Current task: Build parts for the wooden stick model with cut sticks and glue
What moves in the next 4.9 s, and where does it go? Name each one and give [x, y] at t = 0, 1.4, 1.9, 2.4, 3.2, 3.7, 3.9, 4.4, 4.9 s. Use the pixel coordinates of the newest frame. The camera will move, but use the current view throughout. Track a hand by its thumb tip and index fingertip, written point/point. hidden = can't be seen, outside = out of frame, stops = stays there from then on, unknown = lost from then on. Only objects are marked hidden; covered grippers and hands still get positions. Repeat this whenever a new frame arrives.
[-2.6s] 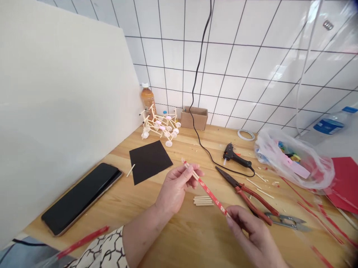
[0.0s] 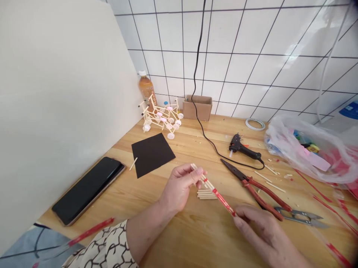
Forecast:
red and clear chopstick wrapper: [222, 199] hidden hidden outside stops
long wooden chopstick: [216, 192] [228, 174] [231, 191] [242, 191] [252, 188] [262, 184] [263, 186] [266, 199] [268, 198]
long wooden chopstick: [214, 194] [227, 177] [230, 193] [241, 192] [251, 189] [261, 185] [261, 187] [264, 201] [266, 201]
short wooden stick: [133, 164] [133, 164] [133, 164] hidden hidden [253, 217] [251, 216] [244, 214] [246, 214]
left hand: [205, 171]/[205, 178] [198, 162]/[196, 165] [210, 175]/[207, 179] [139, 151]/[140, 153] [163, 158]/[164, 160] [248, 216]/[248, 220] [252, 217]/[250, 220] [234, 211]/[236, 213] [238, 212]/[238, 214]

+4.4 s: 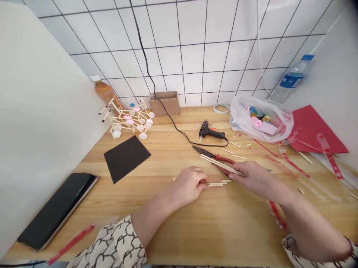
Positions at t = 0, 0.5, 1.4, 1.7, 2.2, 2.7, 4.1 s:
long wooden chopstick: [228, 167] [229, 167] [230, 165] [231, 163] [224, 159] [206, 176] [199, 187]
long wooden chopstick: [227, 170] [228, 169] [228, 167] [229, 164] [222, 161] [204, 178] [196, 187]
short wooden stick: [214, 185] [216, 185] [221, 183] [228, 181] [223, 177] hidden hidden
left hand: [206, 186]/[208, 187] [209, 185]/[210, 187] [216, 187]/[214, 190] [224, 188]/[226, 187] [225, 179]/[226, 176] [200, 163]/[200, 167] [201, 167]/[201, 176]

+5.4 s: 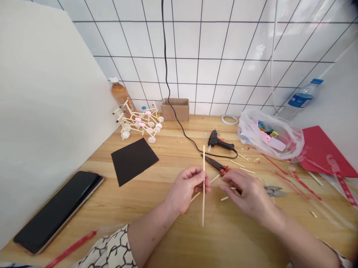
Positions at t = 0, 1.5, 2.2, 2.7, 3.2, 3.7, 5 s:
long wooden chopstick: [204, 185] [185, 155] [200, 168] [202, 167] [204, 170] [205, 172] [204, 174]
red-handled pliers: [225, 170] [219, 179] [220, 180] [219, 181] [221, 184] [220, 186] [218, 187]
left hand: [209, 173]/[207, 179] [188, 154]/[189, 160] [200, 169]/[202, 174] [201, 169]/[200, 178] [203, 171]/[204, 178] [204, 173]/[203, 182] [203, 175]/[202, 183]
right hand: [223, 185]/[222, 186] [229, 199]/[216, 188] [224, 204]/[211, 187] [224, 204]/[210, 191] [221, 202]/[218, 176] [222, 204]/[213, 185] [223, 208]/[214, 194]

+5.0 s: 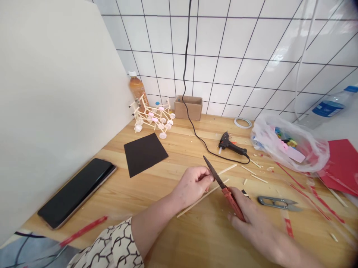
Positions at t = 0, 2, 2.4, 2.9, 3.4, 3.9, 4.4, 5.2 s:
long wooden chopstick: [215, 176] [207, 176] [204, 175] [204, 174] [205, 175] hidden hidden [182, 170]
red-handled pliers: [227, 192] [221, 189] [219, 187] [218, 186] [219, 188] [222, 185] [268, 189] hidden
left hand: [214, 178]/[212, 185] [209, 177]/[208, 185] [204, 176]/[202, 183] [204, 175]/[202, 182] [205, 176]/[205, 184] [204, 175]/[204, 183] [206, 171]/[208, 173] [209, 177]/[213, 180]
right hand: [233, 215]/[222, 199] [236, 217]/[227, 205] [235, 216]/[226, 202] [231, 215]/[226, 204] [234, 218]/[225, 204] [229, 209]/[223, 199] [266, 202]/[270, 200] [212, 149]/[213, 150]

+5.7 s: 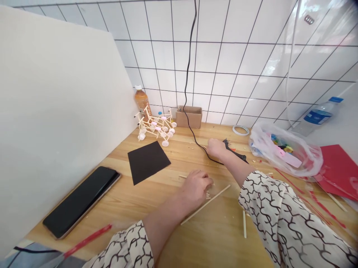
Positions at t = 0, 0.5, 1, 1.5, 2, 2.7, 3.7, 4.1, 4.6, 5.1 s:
short cut wooden stick: hidden [218, 181] [213, 185] [220, 186] [219, 184] [218, 188] [223, 195] [224, 198] [229, 215] hidden
small black paper strip: [248, 201] [248, 201] [248, 201] [248, 201] [248, 201] [248, 201] [249, 203] [245, 203] [239, 202] [234, 203]
left hand: [210, 184]/[213, 187] [214, 173]/[214, 173] [216, 178]/[215, 183] [219, 187]/[220, 191] [218, 186]/[217, 194] [219, 186]/[217, 194] [222, 193]/[222, 200] [222, 196]/[223, 201] [229, 212]/[227, 217] [235, 211]/[233, 202]
right hand: [203, 147]/[205, 144] [215, 178]/[218, 185] [217, 184]/[218, 188] [220, 183]/[223, 188] [221, 184]/[224, 192] [265, 199]/[266, 194] [252, 192]/[248, 196] [250, 199]/[249, 204] [237, 200]/[240, 197] [236, 206]/[238, 201]

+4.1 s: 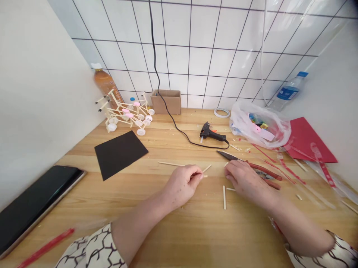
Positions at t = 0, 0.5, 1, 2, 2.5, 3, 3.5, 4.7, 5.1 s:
short cut wooden stick: [204, 176] [209, 192] hidden hidden [206, 192] [206, 192] [198, 195] [209, 176] [209, 175]
small black paper strip: [224, 178] [218, 177] [212, 179] [213, 181] [210, 178] [202, 166] [199, 163] [203, 171] [201, 178]
left hand: [202, 175]/[204, 180] [210, 189]/[208, 195] [213, 187]/[212, 179] [214, 186]/[211, 186] [211, 180]/[207, 182] [204, 169]/[199, 171] [202, 167]/[197, 168] [206, 175]/[205, 171] [206, 172]/[207, 173]
right hand: [230, 174]/[228, 179] [216, 177]/[219, 173] [213, 182]/[216, 177] [215, 179]/[219, 176] [226, 167]/[230, 164] [233, 162]/[233, 164] [207, 192]/[205, 198] [214, 178]/[209, 181] [215, 177]/[209, 181]

